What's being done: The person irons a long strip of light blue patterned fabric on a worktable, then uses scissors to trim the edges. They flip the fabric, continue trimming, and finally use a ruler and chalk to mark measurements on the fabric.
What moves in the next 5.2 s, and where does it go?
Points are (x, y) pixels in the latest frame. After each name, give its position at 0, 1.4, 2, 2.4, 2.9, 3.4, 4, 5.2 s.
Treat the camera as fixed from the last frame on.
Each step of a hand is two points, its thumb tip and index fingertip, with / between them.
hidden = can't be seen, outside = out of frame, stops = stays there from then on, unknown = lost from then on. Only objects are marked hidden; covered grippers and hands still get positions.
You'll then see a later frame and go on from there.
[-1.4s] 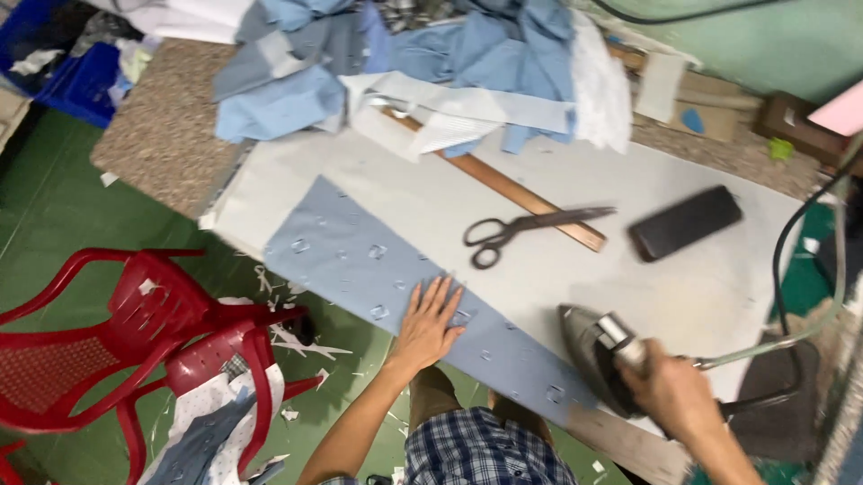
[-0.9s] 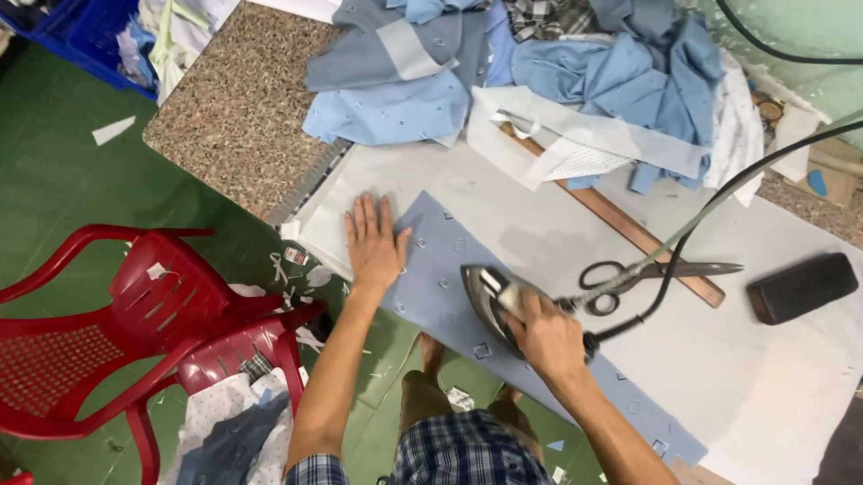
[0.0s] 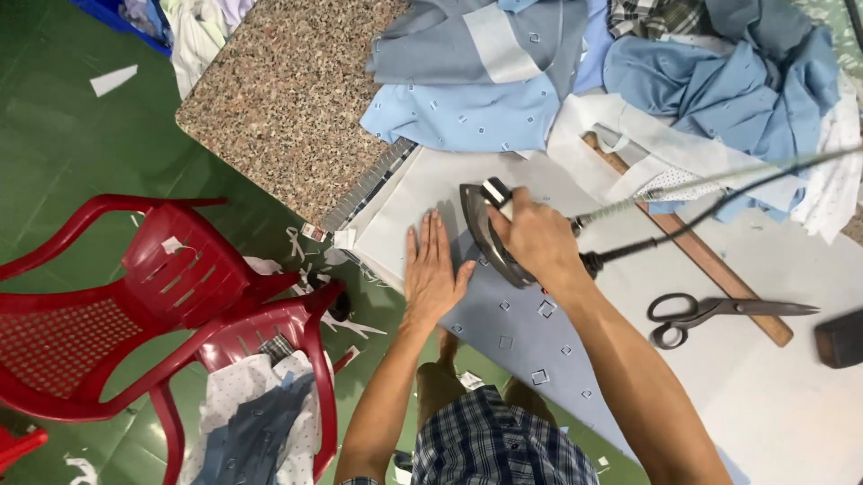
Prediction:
steam iron with wrapped handle: (504, 236) outside outside stops
large dark tailor's scissors: (715, 307) (708, 296) (711, 299) (706, 360) (792, 456) outside outside outside
left hand: (474, 260)/(441, 218) (722, 320)/(727, 292) (730, 312)/(724, 296) (724, 371)/(714, 357) (792, 483)/(769, 459) outside outside outside
right hand: (485, 215)/(515, 209) outside outside (762, 458)/(777, 412) outside outside outside outside

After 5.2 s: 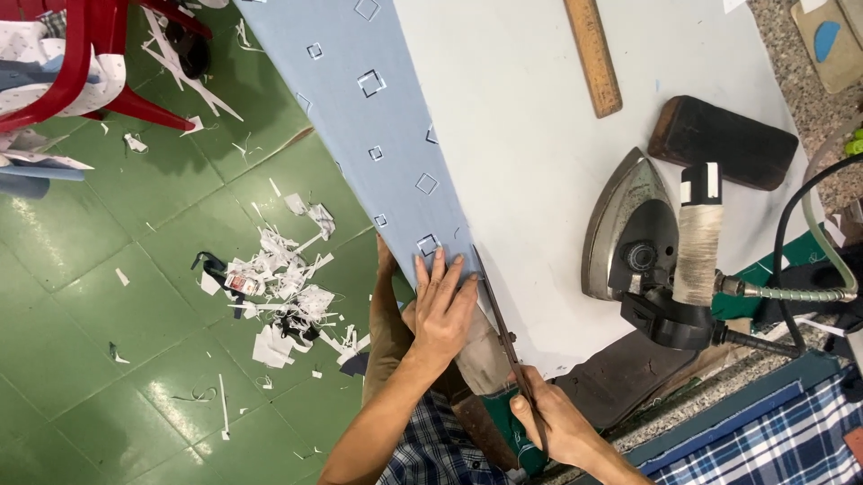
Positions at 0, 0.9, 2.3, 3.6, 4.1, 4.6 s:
large dark tailor's scissors: (507, 338) (494, 310) (480, 269) (488, 252) (452, 196) (441, 156)
left hand: (472, 281)/(474, 278) (471, 283)/(472, 280) (464, 286)/(467, 283) (437, 192)/(423, 151) (434, 193)/(422, 155) (426, 193)/(418, 155)
right hand: (514, 396)/(501, 382) (496, 367)/(490, 357) (475, 323)/(475, 321) (501, 302)/(491, 301) (444, 238)/(448, 246) (440, 200)/(440, 216)

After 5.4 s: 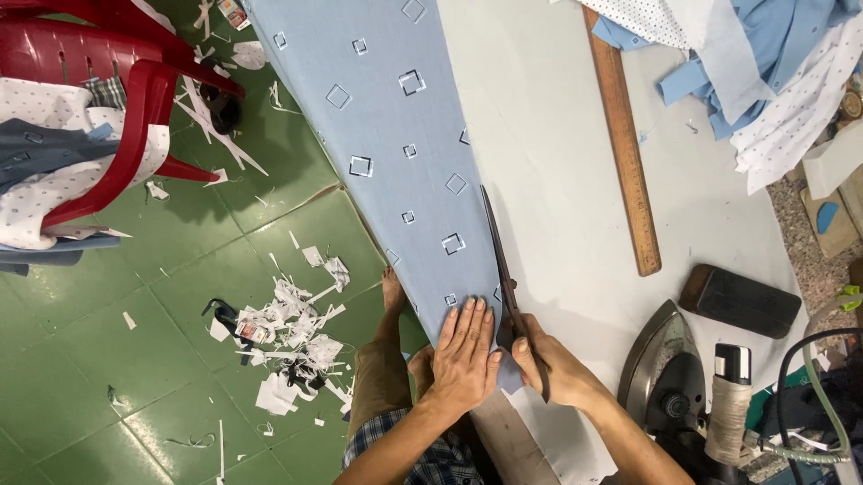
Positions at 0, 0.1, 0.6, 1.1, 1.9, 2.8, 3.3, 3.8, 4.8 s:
large dark tailor's scissors: (508, 286) (506, 277) (503, 263) (498, 245) (568, 234) (525, 245) (493, 213) (486, 199) (476, 147)
left hand: (498, 352)/(491, 312) (496, 352)/(489, 312) (495, 356)/(489, 315) (492, 357)/(486, 317) (481, 189)/(444, 128) (467, 207)/(455, 165) (470, 206)/(459, 166) (469, 203)/(459, 163) (462, 205)/(454, 166)
right hand: (516, 342)/(500, 328) (508, 331)/(498, 324) (497, 314)/(501, 323) (492, 294)/(495, 303) (553, 271)/(536, 285) (535, 299)/(518, 295) (501, 254)/(485, 268) (489, 246)/(481, 260) (478, 185)/(470, 204)

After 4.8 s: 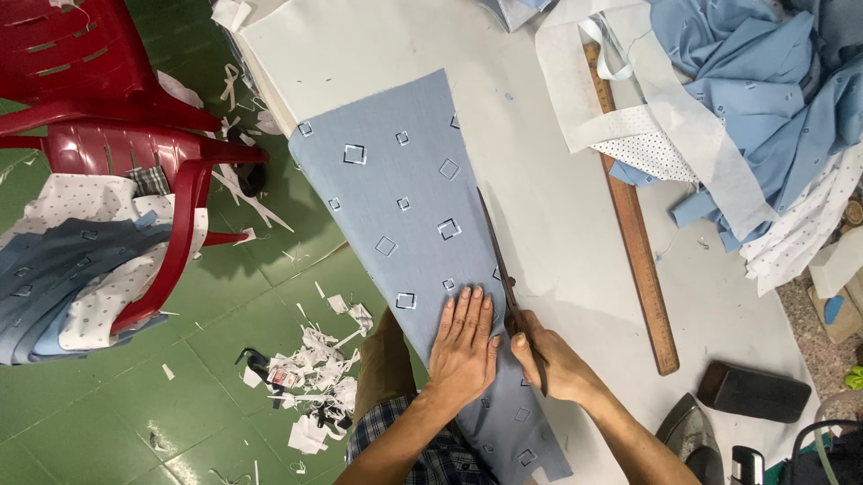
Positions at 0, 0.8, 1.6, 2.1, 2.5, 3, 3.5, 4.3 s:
large dark tailor's scissors: (507, 283) (501, 261) (491, 234) (489, 221) (484, 205) (476, 183) (490, 173) (602, 484)
light blue patterned fabric strip: (438, 276) (438, 276) (438, 276) (438, 276) (438, 276) (438, 276) (438, 276) (453, 302)
left hand: (497, 335)/(488, 299) (495, 337)/(487, 299) (493, 339)/(485, 301) (493, 340)/(485, 302) (493, 340)/(484, 303) (487, 345)/(481, 306) (493, 345)/(485, 305) (528, 370)/(505, 316)
right hand: (514, 337)/(502, 323) (503, 316)/(496, 304) (489, 283)/(490, 286) (489, 267)/(495, 284) (477, 250)/(486, 267) (476, 226)/(485, 251) (488, 211)/(489, 235) outside

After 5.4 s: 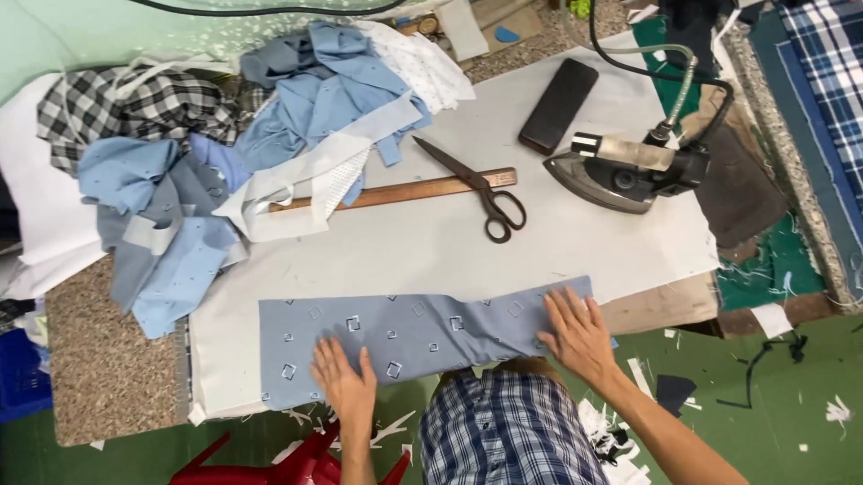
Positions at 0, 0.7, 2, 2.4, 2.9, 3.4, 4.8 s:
steam iron with wrapped handle: (620, 172) (620, 172) (620, 172) (608, 175) (625, 166) (643, 151) (643, 151)
wooden ruler: (391, 193) (391, 193) (391, 193) (391, 193) (391, 193) (392, 200) (343, 241)
blue tailor's chalk: (506, 35) (506, 35) (506, 35) (506, 35) (506, 35) (506, 35) (612, 132)
left hand: (364, 351)/(330, 338) (327, 347)/(288, 341) (339, 360)/(302, 344) (511, 234)/(477, 208) (573, 207)/(558, 183) (483, 203)/(470, 179) (428, 198)/(414, 174)
right hand: (536, 337)/(545, 294) (512, 359)/(523, 316) (595, 277)/(590, 249) (618, 153)/(617, 140) (632, 147)/(628, 129) (522, 68)/(521, 59) (600, 128)/(614, 131)

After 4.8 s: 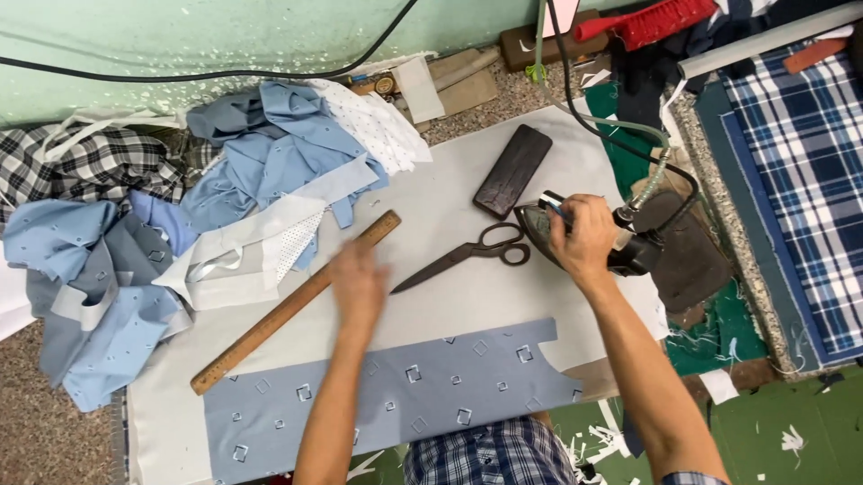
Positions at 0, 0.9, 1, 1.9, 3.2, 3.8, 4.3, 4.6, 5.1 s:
wooden ruler: (297, 302) (419, 380) (450, 377) (554, 453) (568, 454) (568, 453) (558, 461) (550, 462) outside
blue tailor's chalk: (562, 210) (553, 318) (554, 318) (592, 314) (565, 337) (560, 338) (559, 333) (596, 323) (492, 351)
left hand: (384, 264)/(367, 242) (456, 422)/(446, 401) (482, 423)/(466, 407) (563, 413)/(544, 400) (569, 404)/(550, 389) (569, 403)/(549, 389) (552, 408)/(533, 396) (548, 412)/(528, 399) (388, 481)/(366, 479)
right hand: (551, 205)/(564, 210) (553, 327)/(559, 322) (553, 326)/(559, 321) (594, 322)/(588, 308) (569, 335)/(565, 334) (567, 334)/(562, 334) (567, 334)/(568, 337) (605, 320)/(598, 319) (501, 348)/(495, 342)

